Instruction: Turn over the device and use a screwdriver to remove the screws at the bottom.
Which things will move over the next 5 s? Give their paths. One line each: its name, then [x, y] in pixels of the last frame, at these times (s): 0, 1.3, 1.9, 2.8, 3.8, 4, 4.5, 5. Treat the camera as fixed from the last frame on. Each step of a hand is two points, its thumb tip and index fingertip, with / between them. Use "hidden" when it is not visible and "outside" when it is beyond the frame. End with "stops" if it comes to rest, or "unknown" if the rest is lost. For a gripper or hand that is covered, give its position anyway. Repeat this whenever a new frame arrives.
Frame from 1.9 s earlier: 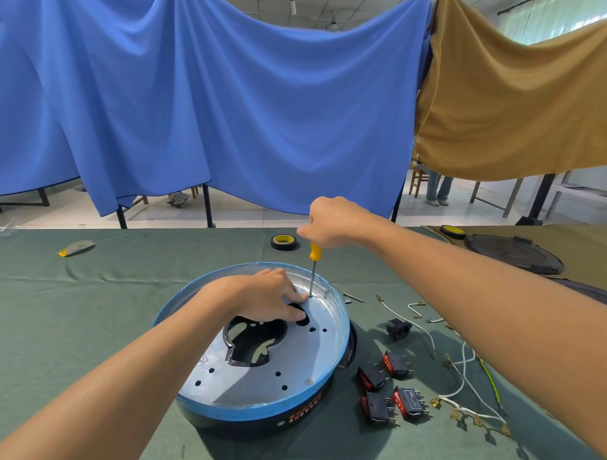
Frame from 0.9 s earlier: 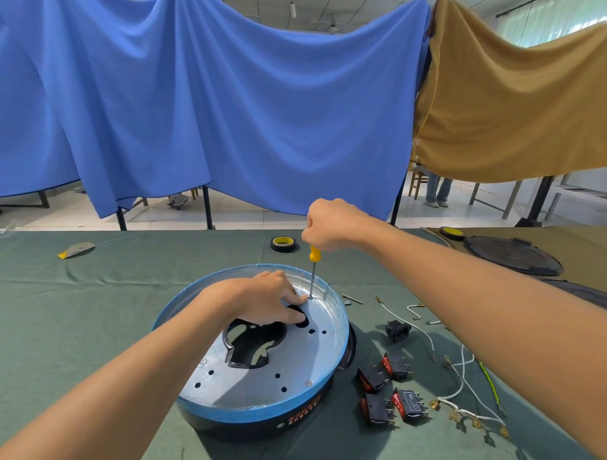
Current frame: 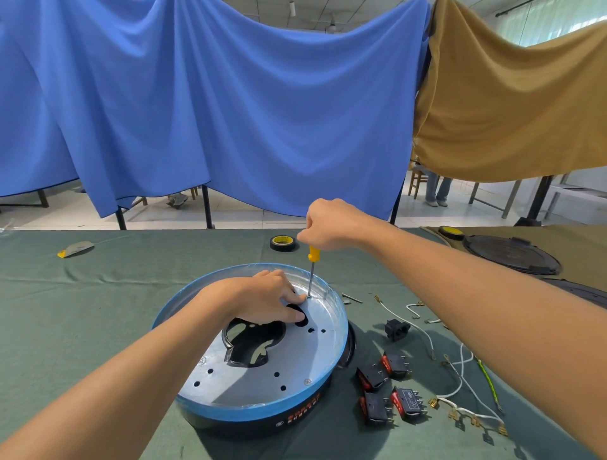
left hand: [304, 312]/[309, 298] [305, 312]/[308, 296] [306, 313]/[307, 298] [306, 313]/[309, 297] [305, 313]/[310, 296] [305, 314]/[308, 296] [305, 311]/[309, 297] [305, 294]/[312, 291]
right hand: [305, 234]/[318, 237] [303, 233]/[322, 231] [303, 237]/[320, 236] [309, 236]/[320, 235] [310, 238]/[325, 232] [312, 232]/[326, 232] [305, 239]/[314, 239] [306, 245]/[302, 234]

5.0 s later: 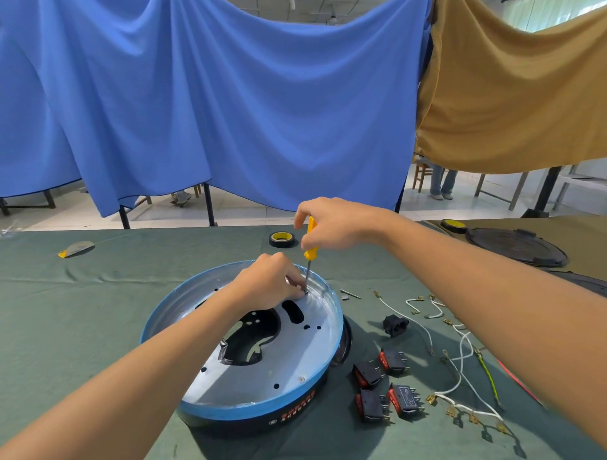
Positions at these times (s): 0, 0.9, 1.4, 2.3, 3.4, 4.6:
round blue-rimmed appliance base: [245, 341] [241, 342] [241, 342] [241, 342] [237, 346] [219, 340]
yellow-handled screwdriver: [310, 255] [340, 226] [339, 235] [379, 257] [351, 311] [347, 233]
long silver screw: [305, 292] hidden hidden [323, 261] hidden [340, 308]
left hand: [301, 291]/[308, 288] [309, 291]/[306, 289] [311, 287]/[292, 284] [320, 245]/[306, 257] [265, 268]/[283, 261] [264, 261]/[281, 256]
right hand: [300, 241]/[296, 229] [329, 191]/[342, 202] [326, 200]/[341, 210] [336, 244]/[335, 247] [342, 300]/[339, 298] [337, 220]/[332, 211]

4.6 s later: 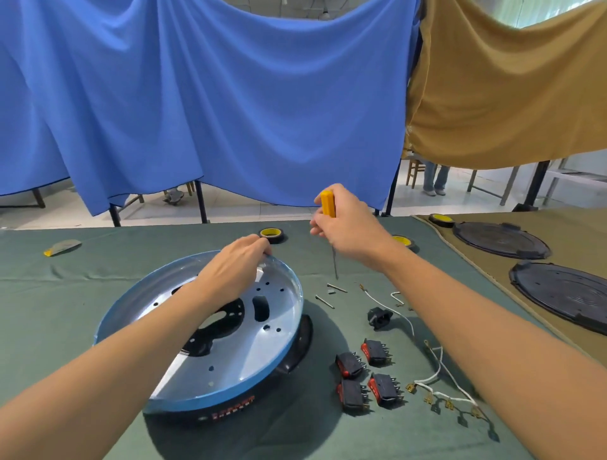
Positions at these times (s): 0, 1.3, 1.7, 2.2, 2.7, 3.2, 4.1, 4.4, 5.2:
round blue-rimmed appliance base: [204, 334] [203, 334] [197, 333] [198, 332] [199, 334] [188, 330] [176, 335] [177, 334] [199, 336]
yellow-handled screwdriver: [331, 228] [278, 261] [274, 258] [277, 264] [277, 269] [277, 214] [293, 289] [290, 292] [323, 273]
left hand: [251, 256]/[268, 252] [255, 252]/[264, 255] [246, 250]/[258, 252] [253, 247]/[262, 252] [263, 264]/[269, 256] [243, 246]/[254, 240] [234, 263]/[238, 257] [237, 261]/[240, 256] [267, 264]/[269, 260]
right hand: [321, 214]/[316, 206] [264, 244]/[256, 237] [256, 244]/[264, 239] [271, 248]/[280, 251] [274, 255]/[277, 255] [275, 193]/[283, 195] [291, 315]/[299, 306] [289, 314]/[296, 307] [316, 289]/[333, 282]

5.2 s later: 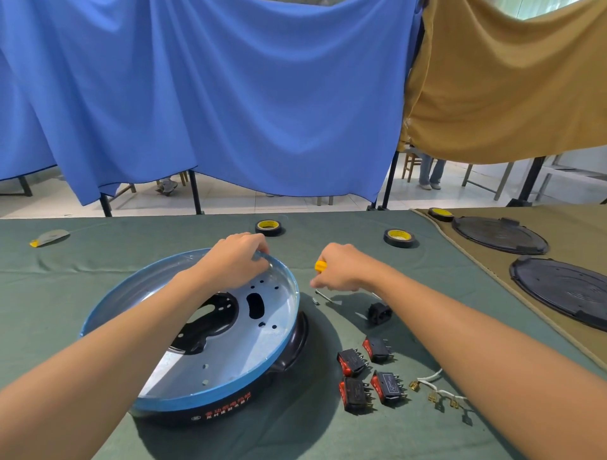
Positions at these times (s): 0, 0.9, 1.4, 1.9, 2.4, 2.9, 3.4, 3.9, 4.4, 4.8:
round blue-rimmed appliance base: [194, 332] [216, 327] [224, 321] [227, 334] [243, 351] stops
yellow-handled screwdriver: [323, 267] [309, 263] [298, 256] [321, 242] [300, 232] [300, 242] [291, 242] [296, 246] [294, 243] [291, 245]
left hand: [265, 257]/[268, 253] [200, 250]/[205, 245] [216, 251]/[211, 248] [269, 252]/[261, 254] [281, 259]/[277, 263] [282, 253]/[279, 255] stops
right hand: [316, 283]/[333, 276] [285, 277]/[311, 274] [302, 265]/[307, 260] [297, 211]/[294, 222] [295, 184]/[298, 207] [295, 198]/[295, 220] [280, 206]/[296, 228] [285, 205]/[283, 208] [281, 189]/[277, 203] [264, 182]/[274, 215]

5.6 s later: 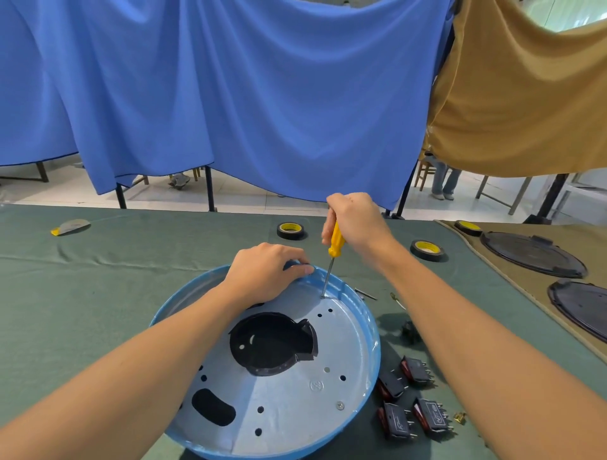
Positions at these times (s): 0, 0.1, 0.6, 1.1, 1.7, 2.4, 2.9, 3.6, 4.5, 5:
right hand: [331, 201]/[326, 235] [336, 206]/[347, 231] [327, 250]/[356, 254] [296, 231]/[340, 237] [323, 264]/[327, 259] [333, 255]/[328, 258] [319, 250]/[334, 243] [318, 260]/[335, 253] [326, 240]/[344, 251] [310, 240]/[349, 256]

